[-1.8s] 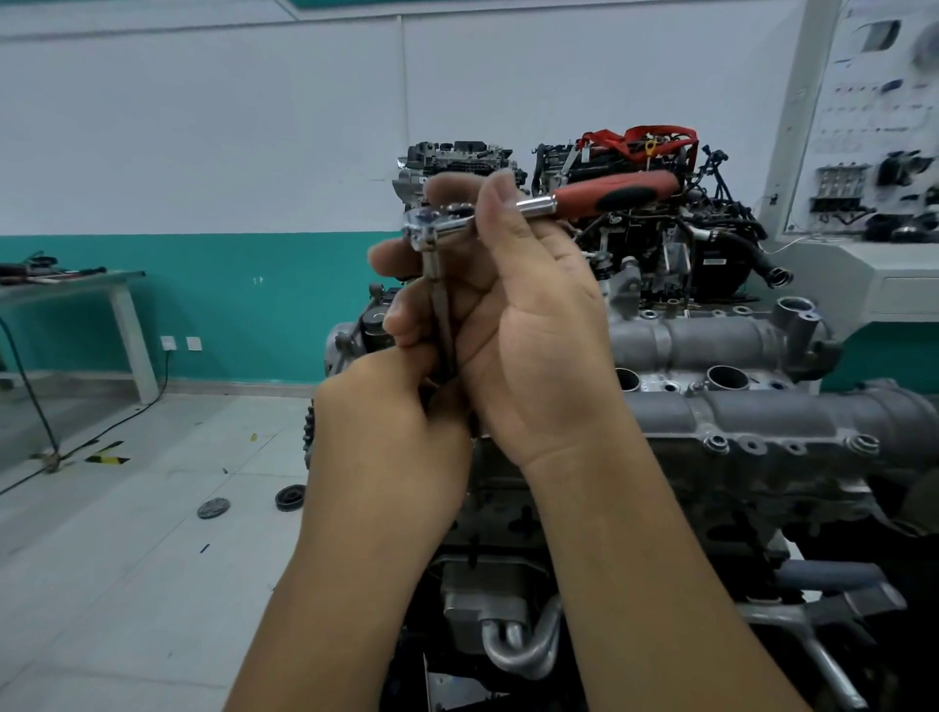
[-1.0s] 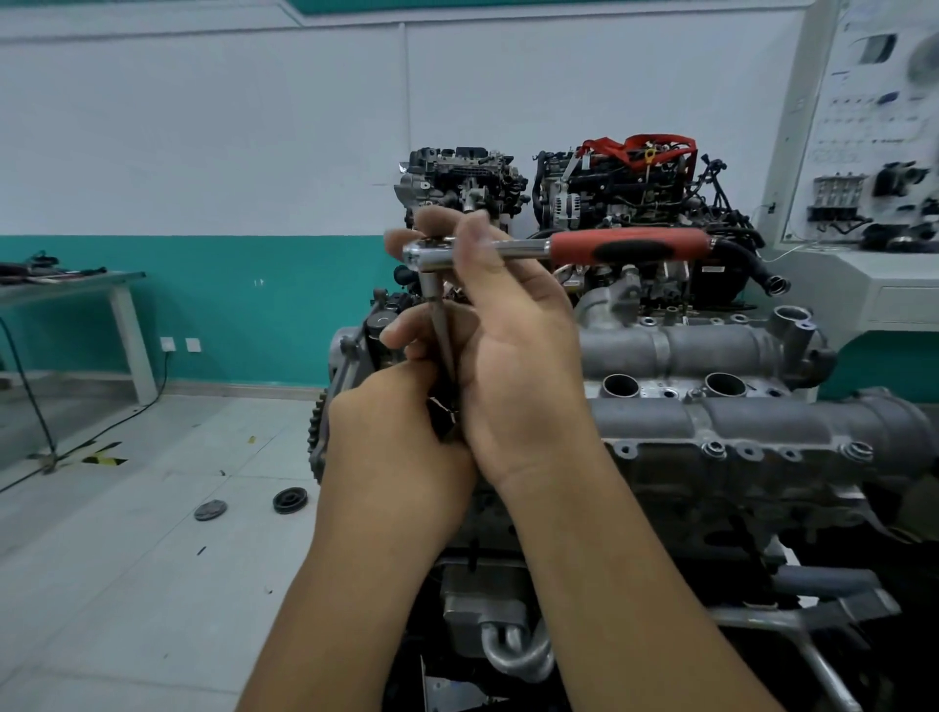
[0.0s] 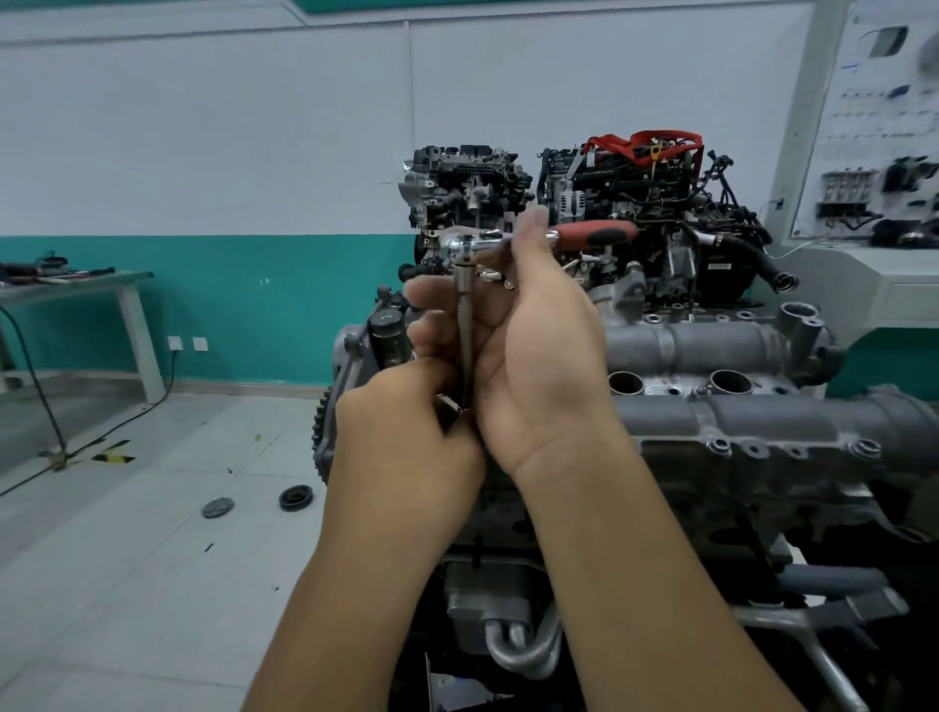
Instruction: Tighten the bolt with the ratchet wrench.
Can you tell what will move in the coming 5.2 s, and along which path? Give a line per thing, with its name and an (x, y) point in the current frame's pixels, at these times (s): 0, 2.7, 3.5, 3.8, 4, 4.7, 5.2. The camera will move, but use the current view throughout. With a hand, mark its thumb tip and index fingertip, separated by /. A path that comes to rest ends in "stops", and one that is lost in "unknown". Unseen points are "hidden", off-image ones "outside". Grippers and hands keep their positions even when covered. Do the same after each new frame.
ratchet wrench with red handle: (549, 236) outside outside outside outside outside outside
left hand: (458, 402)/(464, 408) (774, 206)/(770, 216) (749, 276)/(747, 260) (758, 268)/(742, 262) (763, 276)/(753, 266) (730, 304)/(761, 264) (742, 293)/(745, 266)
right hand: (511, 207)/(442, 258) (873, 40)/(850, 86) (926, 96)/(859, 157) (915, 86)/(849, 149) (898, 86)/(836, 154) (881, 97)/(830, 160) (865, 105)/(822, 169)

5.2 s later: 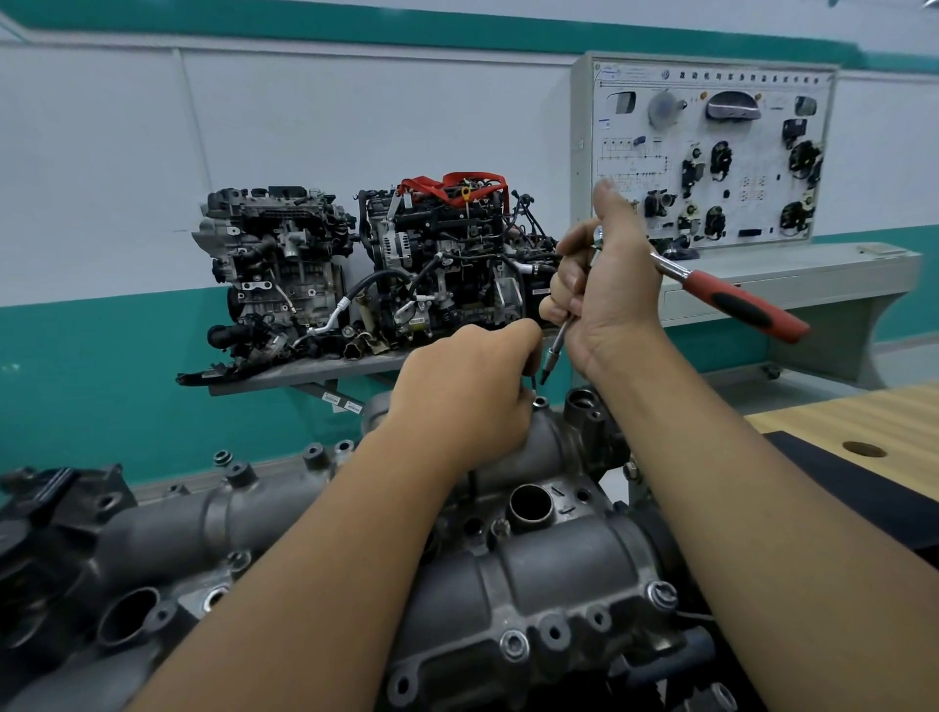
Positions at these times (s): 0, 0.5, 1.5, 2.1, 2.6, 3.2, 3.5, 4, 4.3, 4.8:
ratchet wrench with red handle: (675, 272) (681, 274) (683, 275) (683, 273) (678, 274) (664, 271) (663, 271) (663, 279) (672, 288) (675, 302)
bolt with round silver head: hidden hidden hidden (495, 339) (460, 333) (457, 363) (457, 357) (458, 346) hidden hidden
left hand: (530, 381)/(527, 353) (514, 375)/(524, 345) (531, 389)/(540, 358) (503, 340)/(508, 320) (484, 335)/(477, 326) (467, 366)/(481, 375) (474, 374)/(480, 375) (486, 349)/(482, 338) (493, 359)/(480, 362) (489, 395)/(460, 390)
right hand: (597, 185)/(574, 250) (604, 192)/(585, 250) (606, 199)/(595, 255) (604, 200)/(589, 257) (597, 202)/(583, 258) (578, 205)/(568, 263) (575, 205)/(565, 264) (588, 187)/(548, 257) (643, 180)/(555, 246) (666, 188)/(574, 242)

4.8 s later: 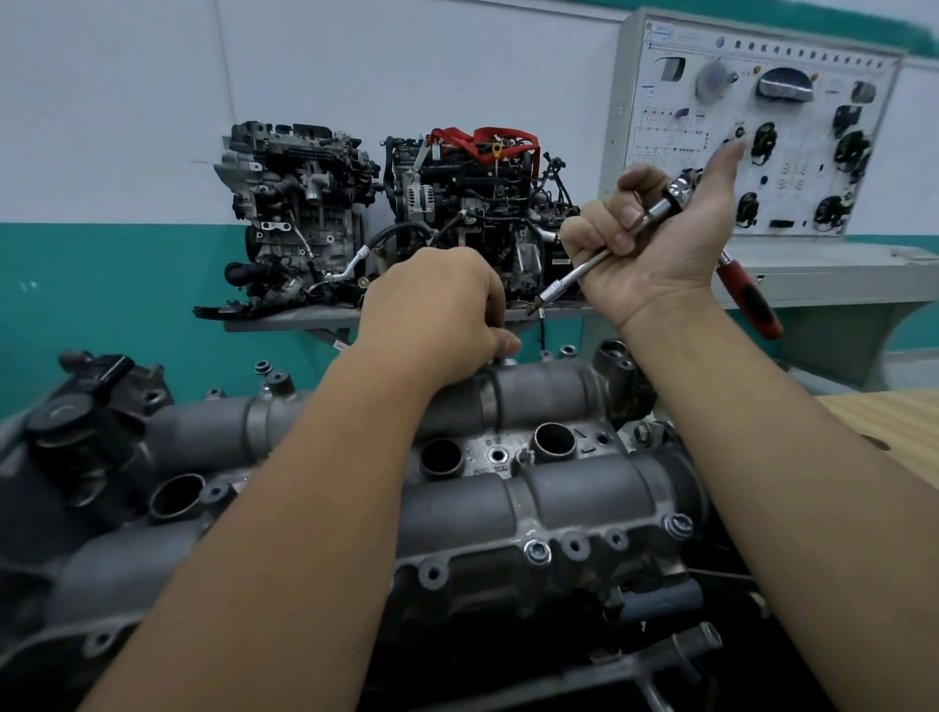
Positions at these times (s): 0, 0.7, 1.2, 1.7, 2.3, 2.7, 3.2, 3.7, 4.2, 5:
ratchet wrench with red handle: (722, 258) (644, 158) (665, 178) (626, 165) (614, 167) (578, 134) (573, 137) (610, 155) (606, 152) (588, 143)
bolt with round silver head: hidden hidden hidden (476, 290) (484, 294) (477, 273) (468, 247) (489, 230) (476, 240) (472, 248)
left hand: (521, 337)/(494, 328) (518, 325)/(501, 324) (522, 316)/(504, 319) (531, 290)/(504, 300) (527, 274)/(522, 278) (515, 246)/(503, 252) (512, 217)/(497, 238) (533, 212)/(529, 232) (525, 222)/(533, 225) (519, 224)/(526, 224)
right hand: (731, 141)/(629, 186) (538, 93)/(496, 164) (562, 81)/(507, 158) (521, 71)/(457, 165) (560, 129)/(499, 137) (502, 130)/(481, 131) (517, 145)/(510, 139) (556, 123)/(507, 131) (559, 111)/(502, 132) (521, 115)/(466, 142)

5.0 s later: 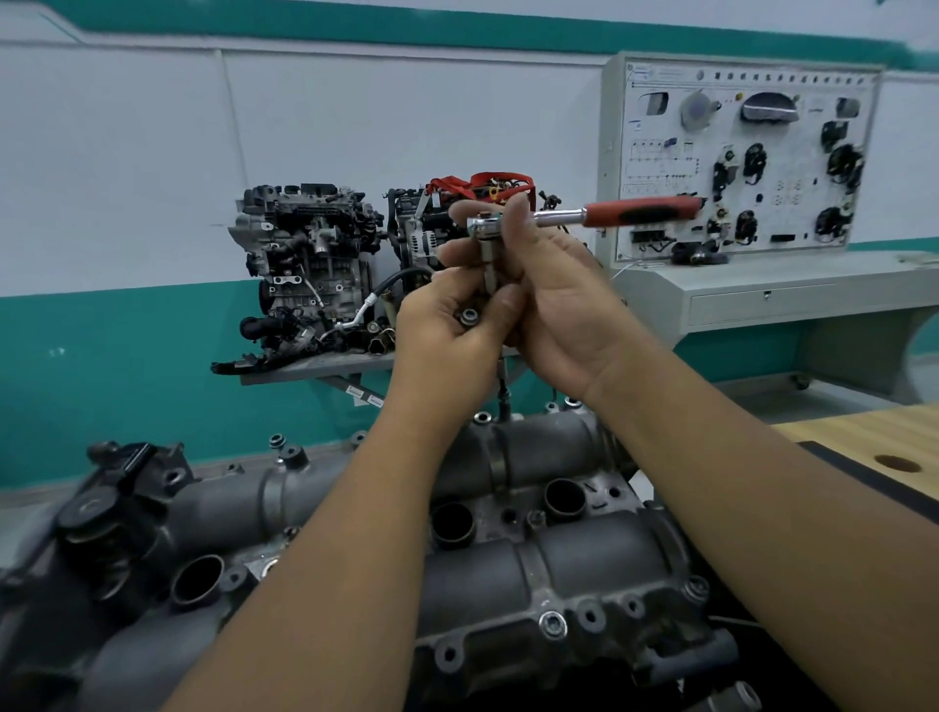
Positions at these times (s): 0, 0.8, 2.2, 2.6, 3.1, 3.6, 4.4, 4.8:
ratchet wrench with red handle: (571, 216) (580, 220) (577, 235) (585, 222) (571, 213) (576, 226) (581, 223) (573, 213)
right hand: (505, 198)/(457, 223) (511, 194)/(462, 215) (521, 202)/(469, 210) (544, 193)/(476, 210) (535, 194)/(480, 210) (510, 215)/(483, 207) (520, 217)/(485, 209) (531, 202)/(495, 213)

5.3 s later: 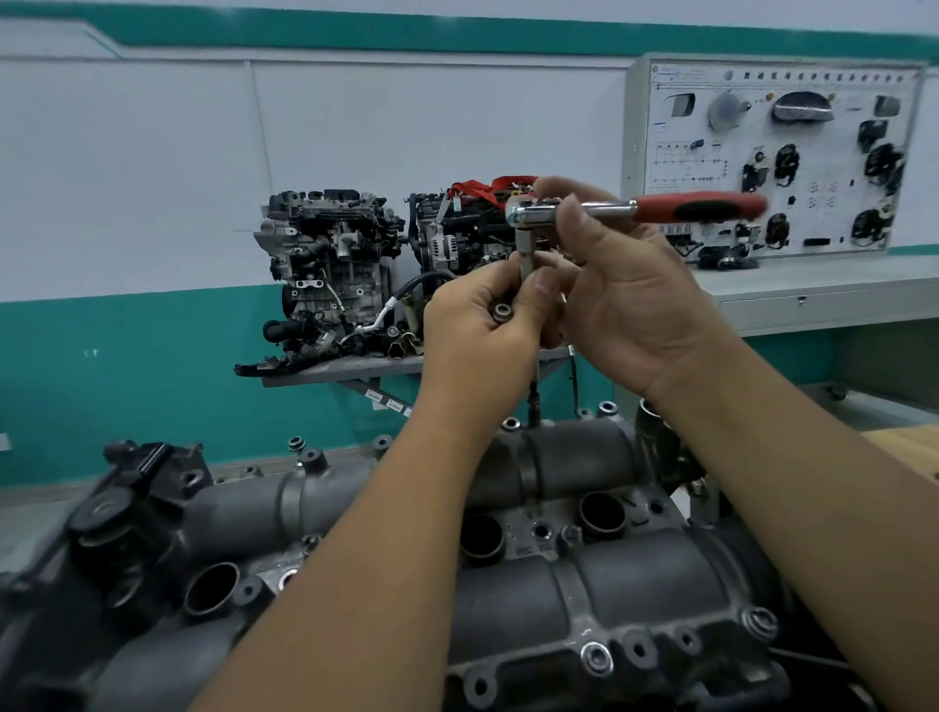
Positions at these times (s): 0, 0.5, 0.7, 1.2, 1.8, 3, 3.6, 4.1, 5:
ratchet wrench with red handle: (618, 210) (619, 218) (611, 206) (606, 223) (605, 203) (614, 212) (587, 203) (569, 193) (601, 199)
left hand: (548, 276)/(569, 294) (550, 270)/(566, 299) (542, 273)/(557, 307) (542, 273)/(550, 287) (536, 268)/(538, 295) (543, 280)/(545, 294) (527, 281)/(537, 292) (533, 278)/(545, 272) (541, 279)/(553, 279)
right hand: (561, 212)/(534, 203) (549, 216)/(518, 202) (538, 219)/(519, 207) (543, 206)/(508, 204) (516, 216)/(491, 218) (520, 208)/(522, 225) (496, 215)/(486, 218) (503, 198)/(478, 223) (532, 197)/(509, 227)

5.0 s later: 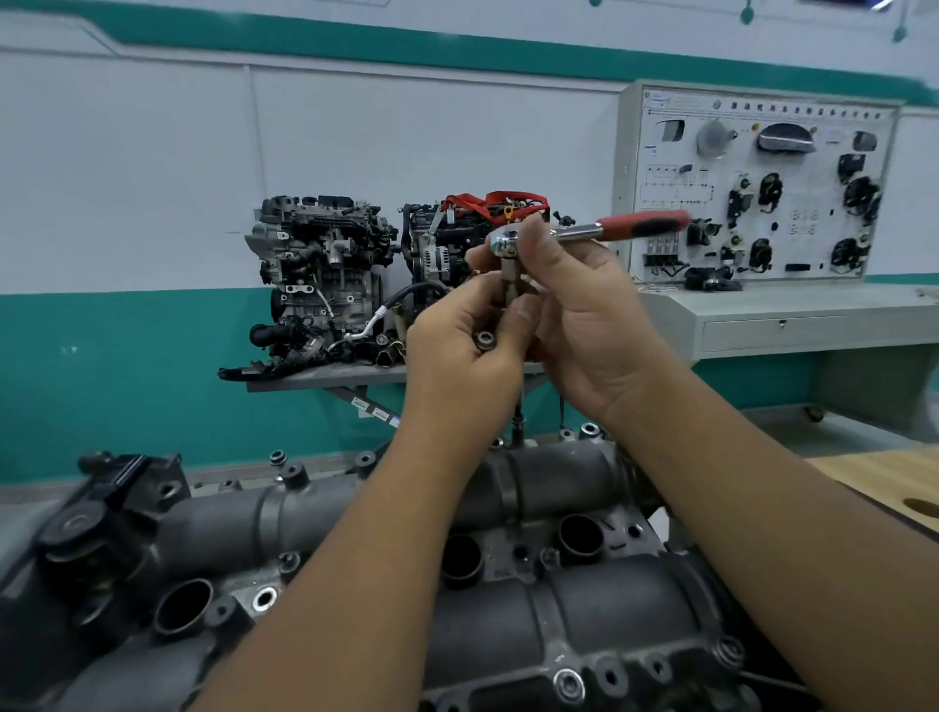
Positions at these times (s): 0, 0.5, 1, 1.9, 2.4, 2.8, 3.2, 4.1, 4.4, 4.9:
ratchet wrench with red handle: (587, 230) (600, 249) (590, 231) (589, 239) (573, 228) (569, 224) (581, 227) (595, 233) (601, 246) (576, 226)
left hand: (527, 303)/(538, 304) (524, 295)/(537, 306) (528, 299)/(550, 305) (514, 295)/(520, 319) (529, 304)/(540, 313) (529, 304)/(539, 317) (526, 302)/(543, 311) (533, 309)/(547, 320) (531, 309)/(545, 320) (532, 305)/(540, 335)
right hand: (520, 226)/(497, 252) (512, 241)/(495, 246) (529, 226)/(492, 261) (499, 232)/(487, 253) (525, 217)/(489, 249) (533, 224)/(489, 247) (539, 219)/(518, 230) (551, 220)/(528, 225) (536, 234)/(519, 226) (551, 224)/(518, 229)

